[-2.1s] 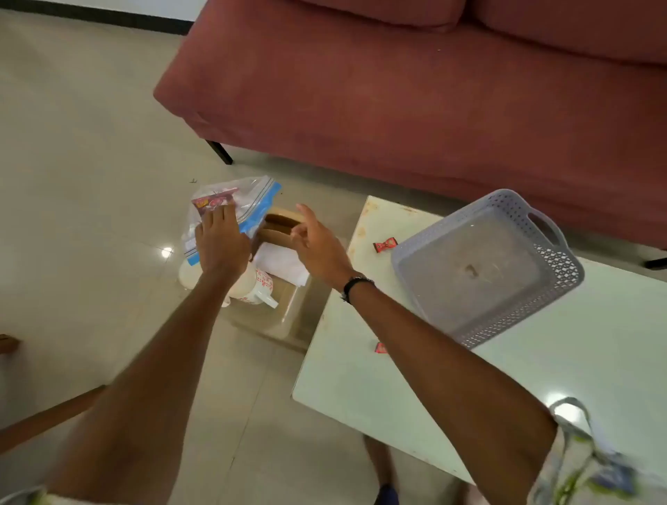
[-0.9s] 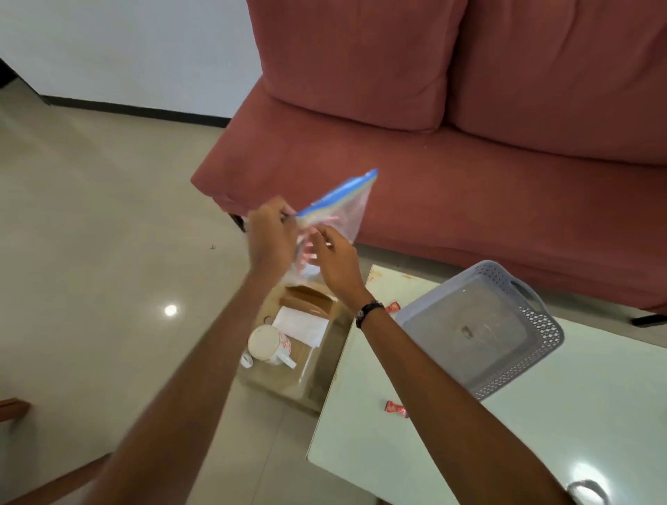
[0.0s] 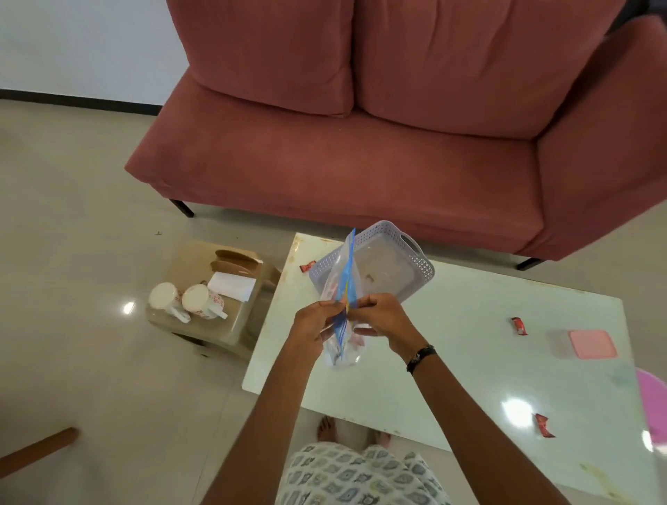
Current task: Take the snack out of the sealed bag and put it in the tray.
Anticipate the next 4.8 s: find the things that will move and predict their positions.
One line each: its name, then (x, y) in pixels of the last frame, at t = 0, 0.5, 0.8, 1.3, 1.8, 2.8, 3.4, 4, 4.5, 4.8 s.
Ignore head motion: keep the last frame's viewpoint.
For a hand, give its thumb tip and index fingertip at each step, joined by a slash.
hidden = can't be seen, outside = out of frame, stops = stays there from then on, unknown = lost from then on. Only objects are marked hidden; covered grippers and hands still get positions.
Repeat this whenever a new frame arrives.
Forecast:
clear zip bag with blue seal: (343, 309) (361, 346) (361, 348) (348, 340) (357, 352) (375, 366) (368, 344) (357, 350) (376, 353) (373, 340)
red and yellow aloo bhujia packet: (330, 312) (352, 337) (366, 353) (359, 364) (355, 366) (369, 361) (385, 346) (352, 372) (359, 365) (365, 344)
maroon Tasty Nuts packet: hidden hidden hidden hidden hidden hidden (371, 321) (342, 330) (348, 327) (349, 324)
left hand: (344, 304)/(343, 306) (350, 327)/(350, 346) (344, 338)/(340, 356) (342, 331)/(329, 332) (358, 320)/(348, 314) (352, 309)/(348, 310) (318, 328)/(318, 338) (324, 310)/(328, 324) (332, 316)/(332, 320) (326, 308)/(331, 322)
right hand: (345, 314)/(350, 314) (361, 339)/(365, 338) (394, 340)/(398, 335) (350, 321)/(353, 325) (367, 312)/(373, 329) (380, 302)/(378, 306) (409, 284)/(409, 286) (384, 337)/(381, 343) (376, 351)/(385, 344) (375, 331)/(381, 334)

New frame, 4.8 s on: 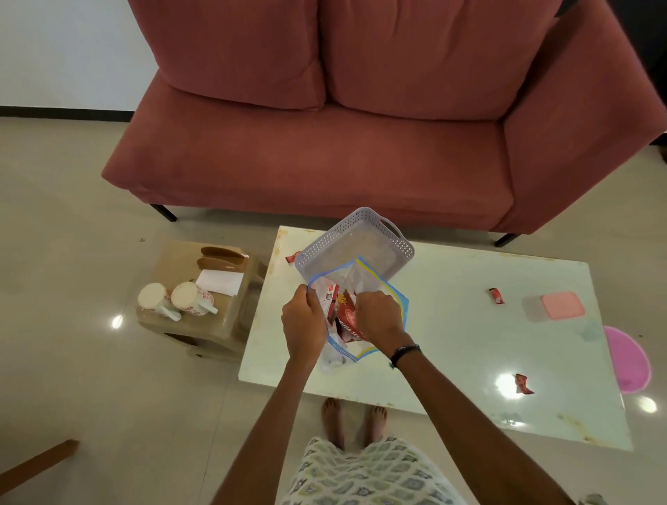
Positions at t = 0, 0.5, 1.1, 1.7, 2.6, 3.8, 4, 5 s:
clear zip bag with blue seal: (354, 309) (342, 240) (318, 231) (326, 232) (340, 250) (347, 248) (347, 241) (342, 244)
red and yellow aloo bhujia packet: (348, 315) (381, 180) (375, 208) (363, 212) stops
maroon Tasty Nuts packet: (331, 297) (314, 200) (303, 205) (311, 211) (318, 199) (322, 169) (336, 161) (375, 202)
black and white salted peanuts packet: hidden hidden hidden (319, 243) (335, 254) (335, 252) (335, 251) (336, 257)
red and yellow aloo bhujia packet: hidden (341, 245) (316, 233) (325, 235) (343, 251) (337, 245) stops
left hand: (308, 284)/(315, 298) (292, 224)/(302, 235) (279, 219)/(284, 224) (290, 223)/(298, 232) (311, 233)/(316, 239) (315, 228)/(320, 231) (313, 228)/(319, 236) (312, 233)/(316, 240)
right hand: (357, 303)/(363, 306) (408, 170)/(415, 173) (393, 200)/(391, 202) (376, 217)/(374, 213) (339, 229)/(336, 234) (368, 193)/(365, 201) (375, 185)/(383, 189) (396, 233)/(386, 229)

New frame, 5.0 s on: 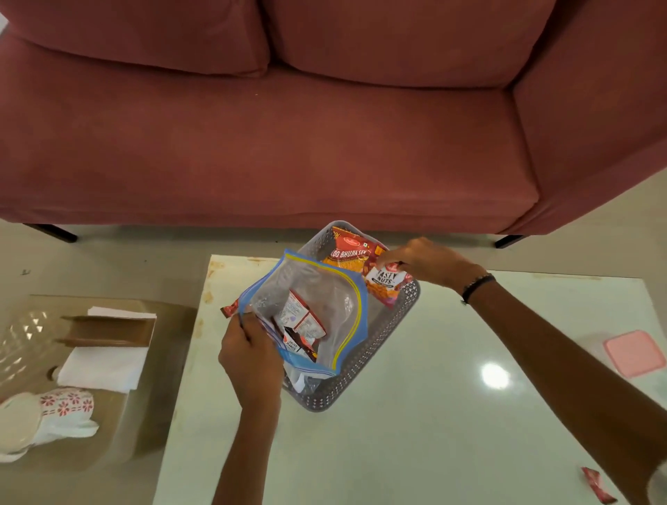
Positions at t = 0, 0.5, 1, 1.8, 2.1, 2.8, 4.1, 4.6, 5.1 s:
clear zip bag with blue seal: (307, 315) (302, 314) (299, 317) (307, 331) (310, 343) (293, 334) (306, 328) (312, 344) (278, 328)
red and yellow aloo bhujia packet: (351, 252) (351, 252) (331, 256) (351, 240) stops
maroon Tasty Nuts packet: (388, 279) (385, 273) (394, 263) stops
black and white salted peanuts packet: (297, 344) (292, 342) (290, 340) (297, 348) (291, 335) (307, 334) (381, 294) stops
red and yellow aloo bhujia packet: (302, 318) (300, 314) (298, 314) (300, 321) (298, 319) hidden (301, 336) (303, 338) (291, 296)
left hand: (244, 306)/(256, 310) (238, 302)/(251, 309) (235, 308)/(253, 318) (247, 316)/(261, 319) (246, 338)/(255, 339) (219, 341)/(238, 343) (245, 328)/(254, 332) (248, 341)/(258, 344) (211, 330)/(232, 338)
right hand: (395, 269)/(378, 263) (401, 251)/(380, 249) (341, 251)/(334, 233) (313, 289)/(312, 293) (300, 346)/(304, 333) (354, 311)/(331, 311) (391, 270)/(390, 270) (308, 314)/(309, 305) (326, 288)/(302, 277)

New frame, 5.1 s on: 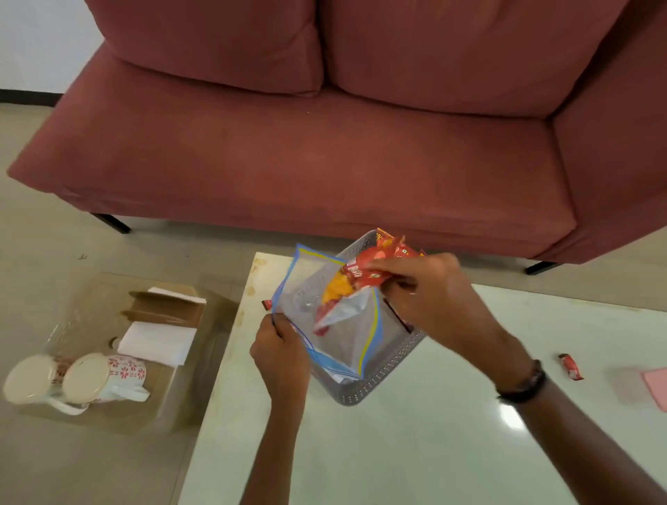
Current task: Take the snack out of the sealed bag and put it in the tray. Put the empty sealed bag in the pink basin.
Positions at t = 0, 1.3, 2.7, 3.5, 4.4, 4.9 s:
clear zip bag with blue seal: (328, 314) (331, 312) outside outside outside outside
red and yellow aloo bhujia packet: (352, 281) (379, 268) stops
left hand: (272, 309)/(286, 319) (276, 311)/(291, 330) (338, 399)/(297, 352) outside outside outside
right hand: (384, 276)/(364, 265) (401, 267)/(387, 257) (639, 458)/(651, 423) outside outside outside

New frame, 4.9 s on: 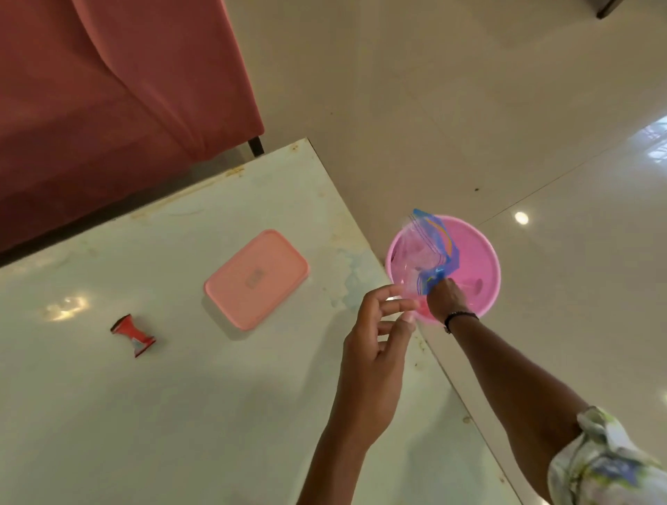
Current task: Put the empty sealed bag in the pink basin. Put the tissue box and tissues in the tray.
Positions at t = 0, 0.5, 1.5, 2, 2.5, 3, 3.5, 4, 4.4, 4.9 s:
left hand: (411, 312)/(419, 290) (376, 346)/(388, 323) unknown
right hand: (436, 290)/(433, 285) (474, 297)/(460, 284) outside unknown

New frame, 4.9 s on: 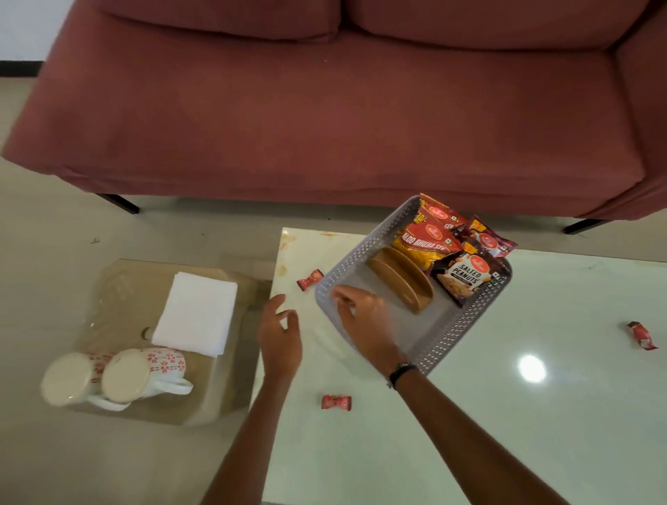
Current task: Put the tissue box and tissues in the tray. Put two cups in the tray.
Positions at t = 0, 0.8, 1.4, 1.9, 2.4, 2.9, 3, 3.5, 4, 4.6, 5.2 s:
brown wooden tissue holder: (400, 278) (400, 278) (400, 278) (400, 278) (400, 278) (394, 275) (393, 274) (386, 271) (385, 270) (386, 281) (386, 281)
stack of white tissues: (196, 313) (195, 309) (304, 271) (404, 295) (415, 276) (401, 272) (401, 273) (402, 267) (405, 268) (403, 273) (403, 273)
left hand: (290, 312)/(285, 295) (214, 332)/(211, 309) (285, 280)/(283, 267) (407, 292)/(398, 280) (423, 288)/(414, 280) (414, 282)/(405, 278) (414, 282)/(406, 279) (411, 288)/(406, 285) (419, 284)/(413, 280) (361, 293)/(365, 289) (141, 412)/(146, 400)
right hand: (339, 294)/(333, 296) (209, 302)/(224, 289) (334, 277)/(332, 266) (437, 299)/(435, 278) (442, 283)/(435, 271) (419, 278)/(416, 271) (418, 279)/(417, 277) (427, 289)/(424, 289) (428, 288)/(428, 290) (406, 282)/(404, 281) (172, 394)/(180, 370)

